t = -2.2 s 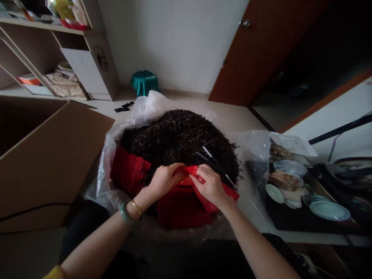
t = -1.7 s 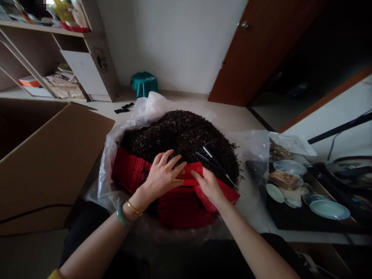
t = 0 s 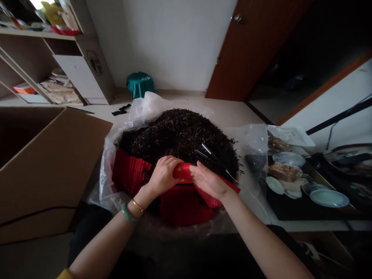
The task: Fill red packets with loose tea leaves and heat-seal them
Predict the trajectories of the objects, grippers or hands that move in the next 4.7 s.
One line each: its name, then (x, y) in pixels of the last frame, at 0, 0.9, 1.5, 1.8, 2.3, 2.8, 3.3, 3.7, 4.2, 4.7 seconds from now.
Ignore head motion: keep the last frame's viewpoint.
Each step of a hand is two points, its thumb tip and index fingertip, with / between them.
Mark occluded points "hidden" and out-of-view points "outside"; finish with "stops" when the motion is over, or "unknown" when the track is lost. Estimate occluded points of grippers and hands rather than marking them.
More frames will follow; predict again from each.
red foil tea packet: (181, 170) (165, 158) (161, 154) (162, 155) (164, 154) (166, 156) (166, 157) (167, 158) (170, 160) (169, 161)
left hand: (181, 174)/(183, 164) (168, 165)/(168, 151) (166, 161)/(164, 147) (166, 163)/(164, 148) (170, 161)/(166, 147) (172, 162)/(166, 148) (171, 163)/(168, 150) (172, 163)/(168, 149) stops
right hand: (198, 158)/(176, 170) (210, 169)/(206, 164) (171, 181)/(162, 167) (174, 169)/(169, 159) (177, 151)/(170, 142) (184, 148)/(176, 140) (181, 165)/(175, 159) (175, 152)/(168, 146) (171, 155)/(167, 154) (173, 167)/(168, 156)

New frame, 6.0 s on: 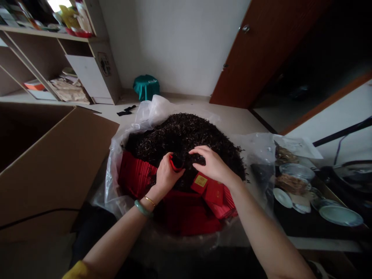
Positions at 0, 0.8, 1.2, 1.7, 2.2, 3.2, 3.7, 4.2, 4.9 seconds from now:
red foil tea packet: (175, 164) (191, 160) (197, 164) (192, 174) (189, 176) (190, 177) (189, 182) (186, 176) (188, 176)
black handheld heat sealer: (219, 164) (219, 164) (219, 164) (219, 164) (219, 164) (219, 164) (219, 164) (217, 164) (208, 166)
left hand: (181, 168)/(173, 154) (188, 170)/(181, 160) (190, 174)/(180, 173) (191, 170)/(185, 168) (190, 170)/(189, 170) (190, 170)/(191, 170) (200, 183)/(196, 177) (195, 174)/(191, 171) (196, 178)/(193, 173)
right hand: (192, 164)/(187, 156) (200, 161)/(202, 166) (207, 161)/(211, 166) (197, 167)/(198, 157) (195, 168)/(193, 167) (192, 173)/(193, 177) (193, 170)/(194, 167) (214, 168)/(216, 158) (204, 176)/(202, 161)

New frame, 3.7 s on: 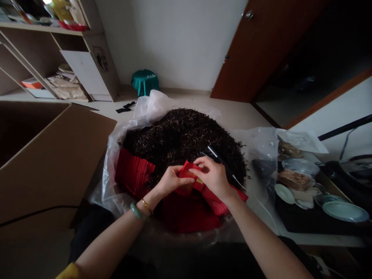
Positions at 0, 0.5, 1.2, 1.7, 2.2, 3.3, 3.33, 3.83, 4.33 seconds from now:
red foil tea packet: (187, 179) (184, 173) (185, 173) (186, 176) (184, 174) (188, 171) (188, 169) (189, 171) outside
black handheld heat sealer: (218, 160) (217, 160) (206, 163) (201, 167) (201, 167) (208, 161) (208, 160) (207, 162) (226, 146)
left hand: (197, 181)/(194, 174) (192, 172)/(189, 168) (194, 175)/(191, 170) (196, 179)/(192, 174) (195, 177)/(191, 173) (195, 179)/(192, 170) (194, 178)/(191, 170) (193, 179)/(193, 172) (27, 129)/(44, 106)
right hand: (191, 167)/(192, 164) (213, 165)/(215, 154) (202, 173)/(200, 157) (200, 171)/(196, 165) (199, 174)/(197, 161) (206, 165)/(203, 158) (206, 165)/(204, 157) (205, 166)/(204, 158) (222, 154)/(223, 145)

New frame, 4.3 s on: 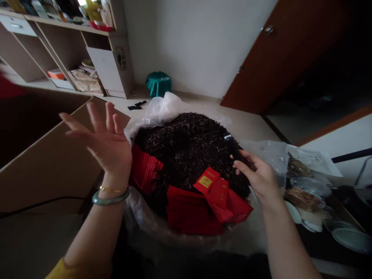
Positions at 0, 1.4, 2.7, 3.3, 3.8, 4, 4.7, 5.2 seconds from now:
red foil tea packet: (206, 181) (202, 164) (196, 168) (196, 166) (193, 170) (190, 171) (183, 160) (181, 159)
black handheld heat sealer: (238, 153) (226, 170) hidden hidden (227, 179) stops
left hand: (72, 114)/(85, 95) (191, 164)/(193, 164) (192, 170)/(189, 174) (192, 166)/(192, 156) (191, 173)/(197, 162) (190, 175)/(195, 163) (183, 166)/(187, 154) (182, 164)/(184, 152)
right hand: (234, 160)/(234, 152) (224, 176)/(225, 167) (196, 169)/(200, 175) (197, 166)/(192, 167) (192, 173)/(185, 170) (190, 170)/(183, 175) (214, 153)/(199, 158) (185, 185)/(180, 165)

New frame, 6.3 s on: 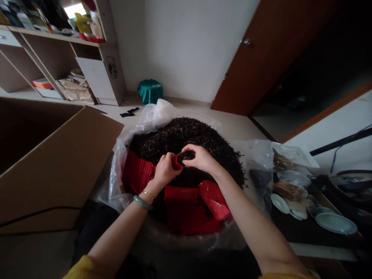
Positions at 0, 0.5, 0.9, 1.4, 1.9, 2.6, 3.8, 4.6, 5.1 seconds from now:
red foil tea packet: (176, 162) (176, 162) (177, 163) (177, 163) (176, 162) (176, 163) (181, 161) (187, 174) (189, 175)
left hand: (179, 167)/(175, 159) (178, 167)/(176, 159) (180, 168)/(177, 161) (181, 168)/(179, 159) (180, 167)/(177, 153) (180, 167)/(176, 155) (180, 170)/(180, 157) (193, 180)/(189, 176) (195, 182)/(188, 179)
right hand: (183, 163)/(180, 155) (181, 161)/(175, 152) (181, 161)/(180, 160) (183, 158)/(178, 161) (180, 185)/(177, 175) (184, 159)/(179, 152) (184, 158)/(184, 161) (189, 176)/(188, 173) (194, 177)/(194, 179)

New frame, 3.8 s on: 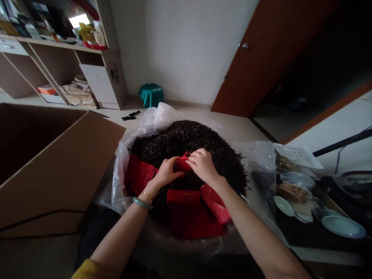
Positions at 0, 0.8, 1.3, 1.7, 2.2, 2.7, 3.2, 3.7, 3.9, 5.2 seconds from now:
red foil tea packet: (183, 164) (189, 176) (191, 178) (195, 179) (193, 185) (190, 175) (188, 175) (195, 190) stops
black handheld heat sealer: hidden hidden hidden hidden hidden (221, 177) (223, 170) (212, 177) (215, 176) (211, 176)
left hand: (182, 173)/(181, 159) (195, 182)/(191, 178) (197, 184)/(190, 181) (203, 186)/(198, 177) (199, 174)/(195, 176) (198, 175)/(194, 172) (197, 174)/(194, 173) (207, 191)/(202, 191) (207, 189)/(203, 188) (207, 188)/(203, 185)
right hand: (186, 160)/(185, 163) (190, 179)/(189, 176) (196, 179)/(196, 182) (198, 172)/(198, 167) (197, 173)/(197, 176) (212, 176)/(213, 167) (212, 173)/(212, 165) (202, 185)/(199, 166) (204, 186)/(200, 166) (201, 185)/(198, 170)

